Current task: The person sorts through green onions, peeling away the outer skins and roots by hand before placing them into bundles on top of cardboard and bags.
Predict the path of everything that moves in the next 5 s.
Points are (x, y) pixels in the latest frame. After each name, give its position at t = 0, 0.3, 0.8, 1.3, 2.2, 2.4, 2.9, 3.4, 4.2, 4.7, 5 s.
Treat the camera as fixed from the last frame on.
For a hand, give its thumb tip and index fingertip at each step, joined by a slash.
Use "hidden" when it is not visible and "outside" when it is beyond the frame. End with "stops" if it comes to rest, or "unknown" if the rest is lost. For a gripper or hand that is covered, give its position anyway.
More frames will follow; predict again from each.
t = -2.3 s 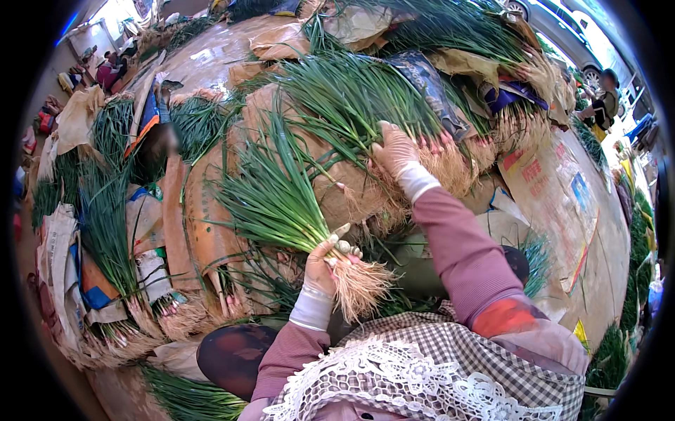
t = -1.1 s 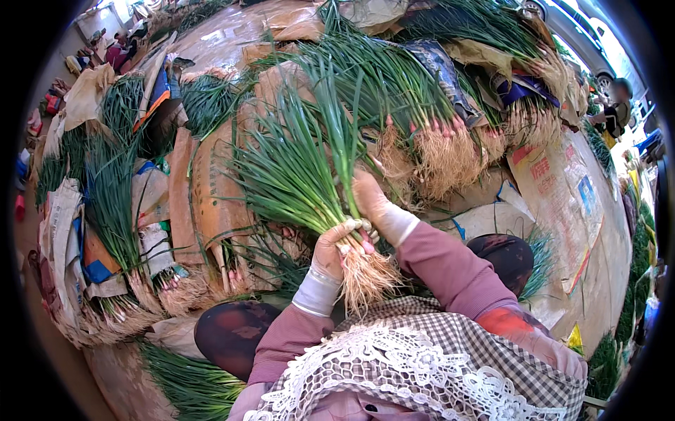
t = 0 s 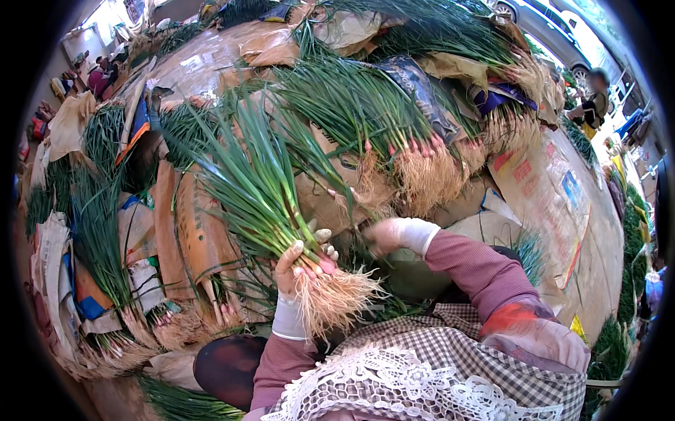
thick bunch of green onions: (280, 223) (287, 226) (283, 220) (297, 230) (305, 231) (297, 219) (285, 228) (293, 223) (322, 208) (334, 199) (365, 192)
left hand: (297, 247)/(315, 227) (324, 247)/(344, 231) (316, 248)/(326, 241) (330, 244)/(344, 233) (333, 252)/(341, 248) (319, 246)/(329, 237) (314, 250)/(325, 245) (317, 239)/(336, 222) (353, 220)/(365, 216) (373, 219)/(386, 219) (389, 219)/(397, 226)
right hand: (361, 233)/(365, 222) (372, 136)/(383, 135) (398, 150)/(396, 151) (356, 243)/(362, 238) (343, 218)/(350, 219) (370, 231)/(376, 230) (400, 114)/(404, 115) (394, 157)/(403, 156) (384, 238)/(385, 232) (397, 228)/(396, 221) (390, 188)/(387, 195)

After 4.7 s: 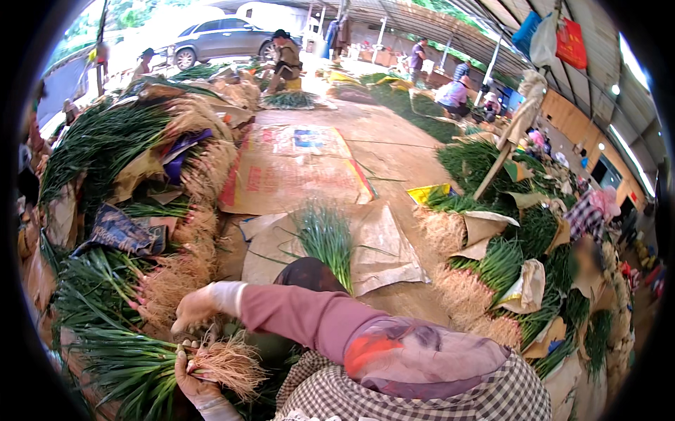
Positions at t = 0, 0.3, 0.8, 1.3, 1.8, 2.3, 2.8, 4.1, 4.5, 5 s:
thick bunch of green onions: (153, 363) (154, 343) (142, 368) hidden hidden hidden (107, 390) (154, 321) (158, 270) (152, 309)
left hand: (184, 348)/(191, 339) (185, 341)/(194, 339) (160, 367)/(161, 346) unknown
right hand: (200, 338)/(197, 333) (162, 324)/(169, 327) (222, 344)/(223, 334) (174, 355)/(155, 330) (224, 332)/(230, 339) (267, 298)/(261, 286) (210, 331)/(203, 326) (209, 363)/(190, 294) (203, 340)/(199, 281) (202, 360)/(197, 285)

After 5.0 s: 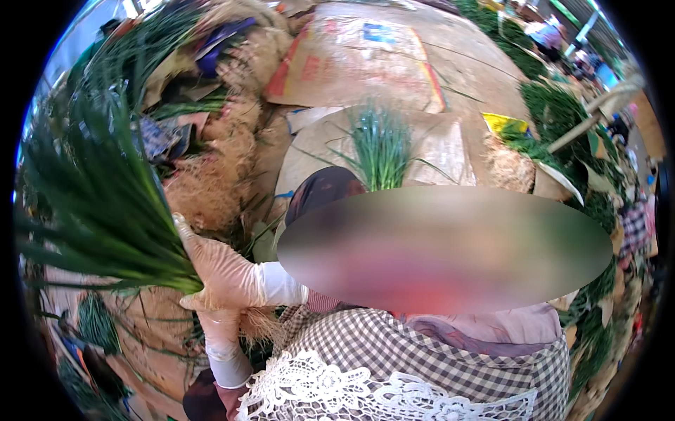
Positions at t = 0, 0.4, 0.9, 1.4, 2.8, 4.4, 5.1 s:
thick bunch of green onions: (142, 242) (162, 409) outside outside hidden hidden hidden
left hand: (232, 285)/(208, 264) (187, 394)/(176, 385) outside outside outside (204, 293)/(214, 294) (211, 293)/(189, 287)
right hand: (192, 295)/(189, 210) (204, 409)/(144, 379) outside (176, 402)/(174, 404) (260, 339)/(258, 329) (274, 298)/(272, 289) (252, 274)/(253, 267)

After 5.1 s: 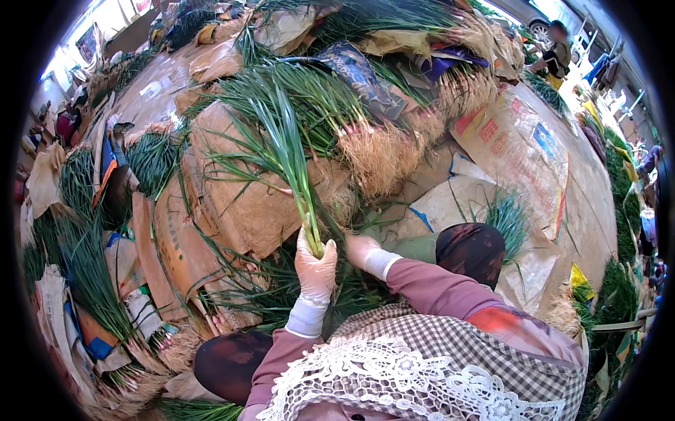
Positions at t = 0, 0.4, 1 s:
small bunch of green onions: (298, 184) (270, 200) (247, 199)
loose heap of unpeeled green onions: (332, 114) (318, 113) (311, 123)
left hand: (332, 242)/(311, 221) (300, 241)/(308, 236) (284, 229)/(295, 222)
right hand: (350, 251)/(352, 246) (352, 152)/(370, 106) (335, 156)/(324, 136)

